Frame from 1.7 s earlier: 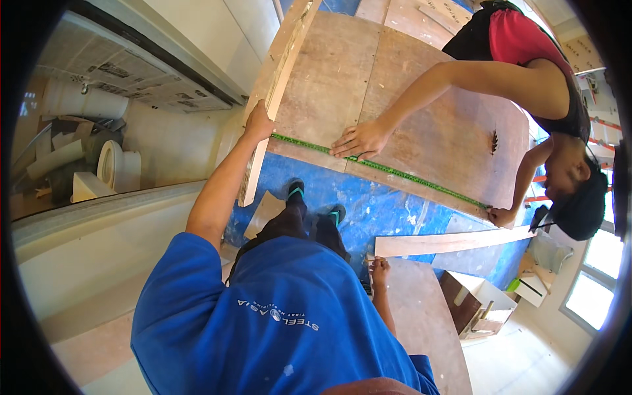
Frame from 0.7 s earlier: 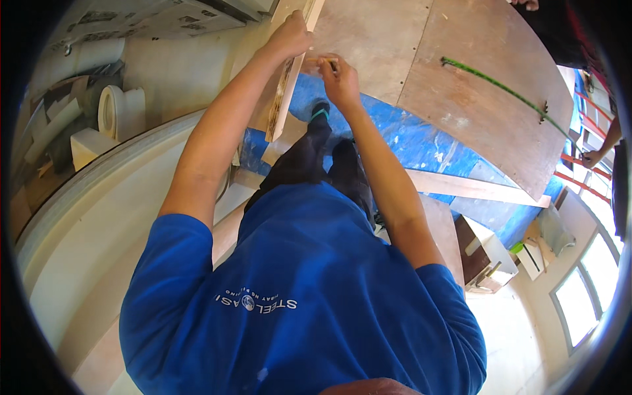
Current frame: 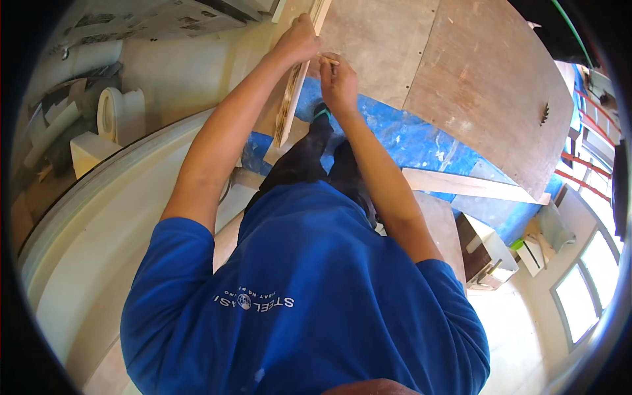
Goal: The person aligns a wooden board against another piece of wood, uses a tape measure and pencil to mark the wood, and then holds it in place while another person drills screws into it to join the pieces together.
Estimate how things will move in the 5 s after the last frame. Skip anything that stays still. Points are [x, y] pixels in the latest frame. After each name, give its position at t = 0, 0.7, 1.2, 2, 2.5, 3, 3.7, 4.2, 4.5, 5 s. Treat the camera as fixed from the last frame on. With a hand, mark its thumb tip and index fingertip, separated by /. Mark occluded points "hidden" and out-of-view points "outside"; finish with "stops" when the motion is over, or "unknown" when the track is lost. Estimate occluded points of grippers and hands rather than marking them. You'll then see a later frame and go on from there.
long L-shaped wooden board assembly: [299, 51] [302, 49] [309, 16] outside outside outside [317, 1] [316, 5] [314, 6] outside
yellow pencil: [331, 61] [325, 61] [430, 98] [513, 152] [517, 136] [510, 131] stops
left hand: [317, 37]/[304, 25] [318, 37]/[305, 23] [317, 38]/[307, 24] [304, 39]/[296, 23] [308, 38]/[299, 22] [328, 43]/[310, 28] [298, 8]/[306, 9] [307, 16]/[316, 17] [307, 16]/[316, 19] [290, 49]/[300, 53]
right hand: [321, 67]/[323, 63] [327, 66]/[326, 62] [407, 154]/[403, 158] [510, 149]/[511, 146] [504, 132]/[512, 122] outside outside stops

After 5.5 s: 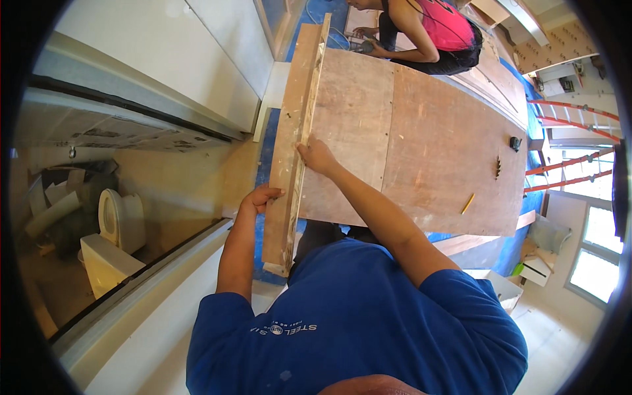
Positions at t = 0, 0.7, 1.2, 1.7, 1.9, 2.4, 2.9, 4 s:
long L-shaped wooden board assembly: [293, 141] [293, 137] [294, 140] [293, 135] [295, 132] [293, 133] [300, 142] [416, 152]
left hand: [282, 192]/[287, 187] [280, 170]/[285, 165] [290, 160]/[291, 153] [289, 162]/[288, 155] [290, 162]/[289, 155] [290, 162]/[289, 155] [293, 159]/[291, 154] [397, 169]/[388, 175]
right hand: [297, 145]/[309, 141] [296, 144]/[308, 140] [296, 147]/[310, 138] [314, 103]/[320, 110] [350, 58]/[351, 62] [296, 198]/[309, 163] [291, 199]/[314, 161] [415, 161]/[425, 142]

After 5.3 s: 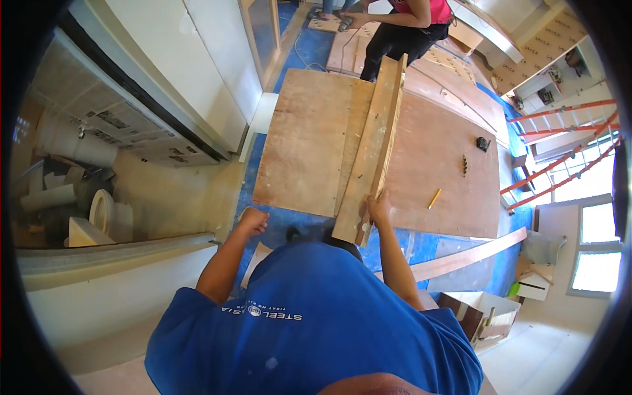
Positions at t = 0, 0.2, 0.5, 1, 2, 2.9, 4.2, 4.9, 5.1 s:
left hand: [269, 216]/[266, 219] [266, 203]/[265, 203] [261, 198]/[261, 196] [262, 198]/[261, 197] [257, 193]/[260, 198] [268, 227]/[265, 228] [286, 234]/[282, 235] [359, 220]/[353, 220] [382, 218]/[375, 217]
right hand: [370, 196]/[384, 187] [372, 198]/[386, 188] [370, 198]/[382, 189] [370, 198]/[381, 191] [372, 198]/[385, 190] [366, 197]/[376, 191] [404, 271]/[405, 271] [459, 326]/[456, 332] [476, 326]/[474, 338]

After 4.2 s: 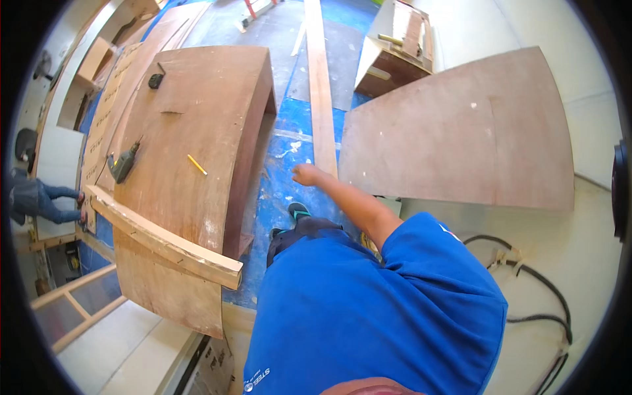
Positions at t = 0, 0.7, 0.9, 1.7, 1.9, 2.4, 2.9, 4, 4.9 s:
short flat plywood strip: [413, 35] [413, 35] [413, 35] [419, 20] [416, 10] [331, 13] [168, 59] [130, 295] [132, 303]
left hand: [258, 298]/[260, 301] [234, 238]/[236, 242] [229, 215]/[230, 220] [227, 192]/[226, 197] [229, 208]/[228, 213] [271, 266]/[273, 268] [250, 311]/[256, 310] [133, 297]/[130, 284] [126, 304]/[128, 297]
right hand: [293, 178]/[295, 174] [386, 87]/[394, 90] [393, 60]/[409, 61] [434, 32]/[422, 29] [432, 25]/[420, 23] [341, 39]/[329, 43] [227, 116]/[216, 103] [159, 268]/[131, 263] [155, 289]/[128, 278]

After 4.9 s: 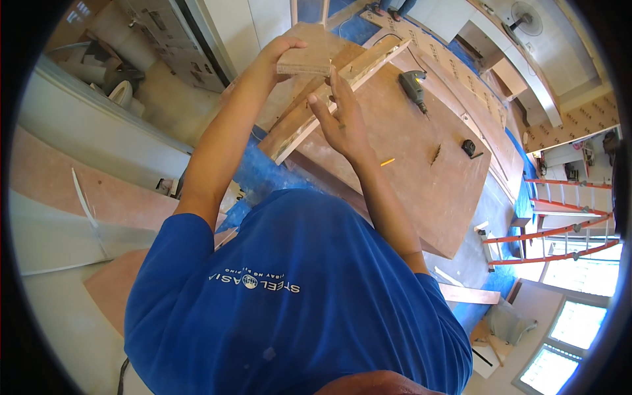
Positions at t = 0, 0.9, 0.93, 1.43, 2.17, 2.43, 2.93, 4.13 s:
short flat plywood strip: [305, 51] [289, 32] [286, 33] [227, 67] [257, 62] [261, 63] stops
left hand: [306, 42]/[311, 47] [282, 23]/[289, 28] [277, 26]/[285, 31] [214, 82]/[223, 78] [236, 75]/[244, 72] [238, 76]/[245, 73] [241, 78]/[247, 72] [244, 79]/[250, 76]
right hand: [311, 100]/[332, 70] [312, 123]/[322, 97] [314, 128]/[322, 102] [372, 202]/[374, 201] [300, 251]/[311, 251] [298, 256]/[307, 256] [301, 247]/[309, 248] [291, 248]/[292, 253]

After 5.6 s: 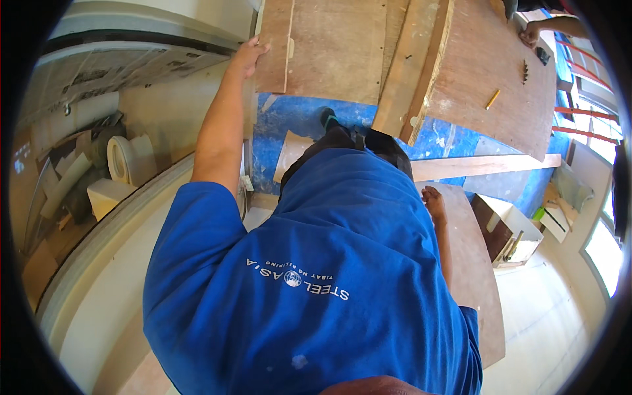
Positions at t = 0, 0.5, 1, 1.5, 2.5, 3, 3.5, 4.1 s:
short flat plywood strip: [275, 30] [282, 12] [282, 12] [284, 11] [384, 31] [529, 116] [543, 139] [543, 121]
left hand: [270, 45]/[269, 36] [274, 52]/[270, 40] [279, 49]/[276, 39] [280, 48]/[276, 37] [330, 57]/[327, 60] [504, 116]/[498, 120] [451, 130]/[447, 127] [427, 140]/[421, 135]
right hand: [423, 193]/[423, 189] [417, 183]/[418, 187] [415, 182]/[418, 176] [435, 102]/[441, 99] [429, 121]/[436, 110] [501, 150]/[499, 134] [519, 156]/[522, 152] [523, 157]/[528, 152]

